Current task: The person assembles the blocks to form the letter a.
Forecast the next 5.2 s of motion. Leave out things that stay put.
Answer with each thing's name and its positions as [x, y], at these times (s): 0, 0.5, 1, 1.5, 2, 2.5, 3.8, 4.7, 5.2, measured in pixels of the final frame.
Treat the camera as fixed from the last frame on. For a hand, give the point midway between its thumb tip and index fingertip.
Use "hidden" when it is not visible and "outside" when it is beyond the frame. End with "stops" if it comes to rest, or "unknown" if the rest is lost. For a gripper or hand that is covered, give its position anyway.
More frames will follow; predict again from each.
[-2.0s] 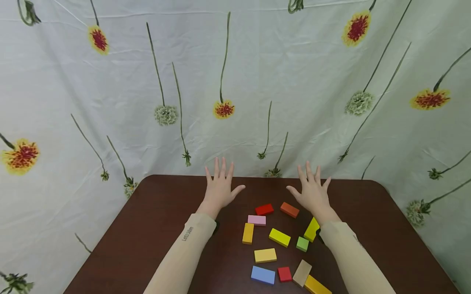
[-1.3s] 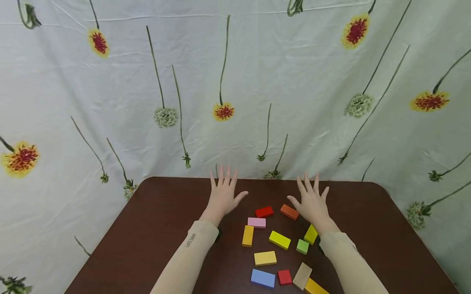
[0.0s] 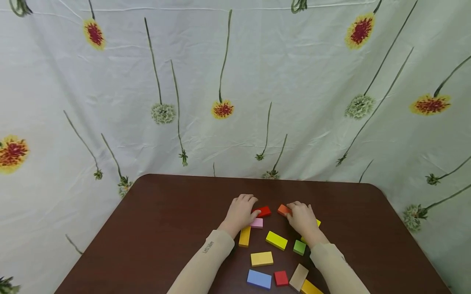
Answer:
red rectangular block: [263, 212] [263, 212] [261, 209] [258, 207] stops
orange rectangular block: [284, 211] [285, 210] [280, 209] [272, 207] stops
long bright yellow block: [317, 223] [317, 223] [317, 223] [317, 223] [317, 223] [317, 223] [317, 223] [311, 222] [300, 219]
right hand: [276, 209] [276, 212] [272, 211] [265, 209] [263, 207] [264, 206] [289, 203] [303, 223] [291, 220]

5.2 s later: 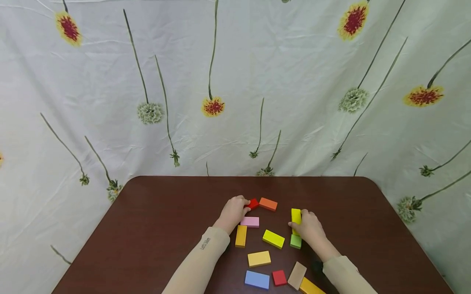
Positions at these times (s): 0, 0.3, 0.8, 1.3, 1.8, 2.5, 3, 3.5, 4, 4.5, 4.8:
long bright yellow block: [296, 220] [289, 220] [283, 220] stops
right hand: [287, 218] [279, 216] [273, 215] [272, 213] [272, 222] stops

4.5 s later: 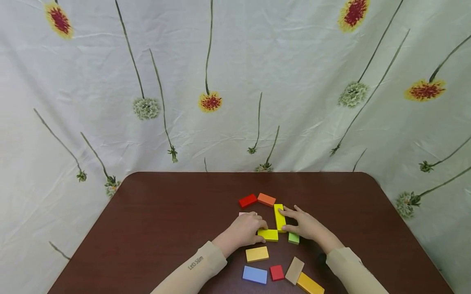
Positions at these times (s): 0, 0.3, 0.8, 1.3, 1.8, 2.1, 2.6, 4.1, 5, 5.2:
pink rectangular block: [241, 213] [241, 213] [241, 213] [251, 218] [250, 220] [248, 229] [250, 233] hidden [255, 234] hidden
amber rectangular block: [239, 233] [239, 233] [239, 233] [237, 237] [234, 240] [230, 246] [229, 252] [231, 257] stops
left hand: [257, 235] [257, 232] [241, 215] [239, 219] [238, 220] [236, 228] [240, 234] [253, 235] stops

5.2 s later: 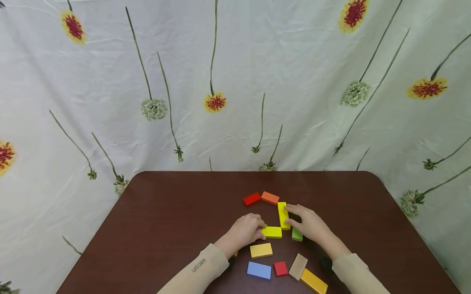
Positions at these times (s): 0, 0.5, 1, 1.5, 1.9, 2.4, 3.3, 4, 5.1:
green square block: [297, 234] [297, 234] [297, 234] [296, 234] [292, 237] [289, 236] stops
right hand: [275, 215] [268, 260] [287, 237] [285, 238] [282, 241] [279, 239] [277, 237] [282, 247] [282, 270]

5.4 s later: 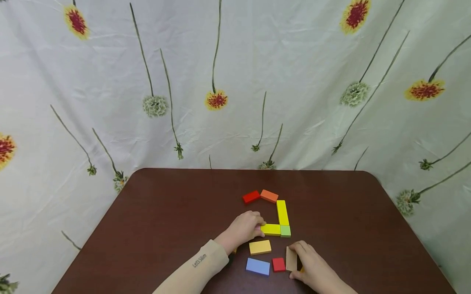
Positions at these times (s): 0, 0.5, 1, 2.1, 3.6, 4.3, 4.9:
amber rectangular block: [235, 251] [235, 251] [235, 251] [235, 251] [235, 251] [236, 241] [236, 243]
plain wooden block: [291, 259] [289, 250] [288, 247] stops
left hand: [256, 230] [256, 229] [256, 229] [256, 229] [242, 213] [227, 240] [233, 225]
right hand: [279, 263] [277, 253] [276, 249] [279, 232] [275, 229] unknown

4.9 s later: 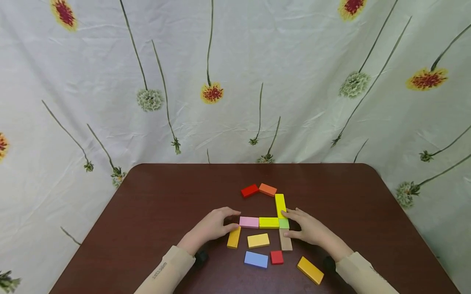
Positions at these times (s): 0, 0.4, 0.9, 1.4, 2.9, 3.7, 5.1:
amber rectangular block: [234, 237] [234, 237] [234, 237] [234, 237] [234, 236] [237, 227] [237, 227]
blue rectangular block: [256, 259] [256, 259] [256, 259] [256, 259] [256, 259] [256, 260] [245, 259]
left hand: [230, 220] [233, 219] [233, 222] [234, 221] [229, 234] [244, 259] [235, 258]

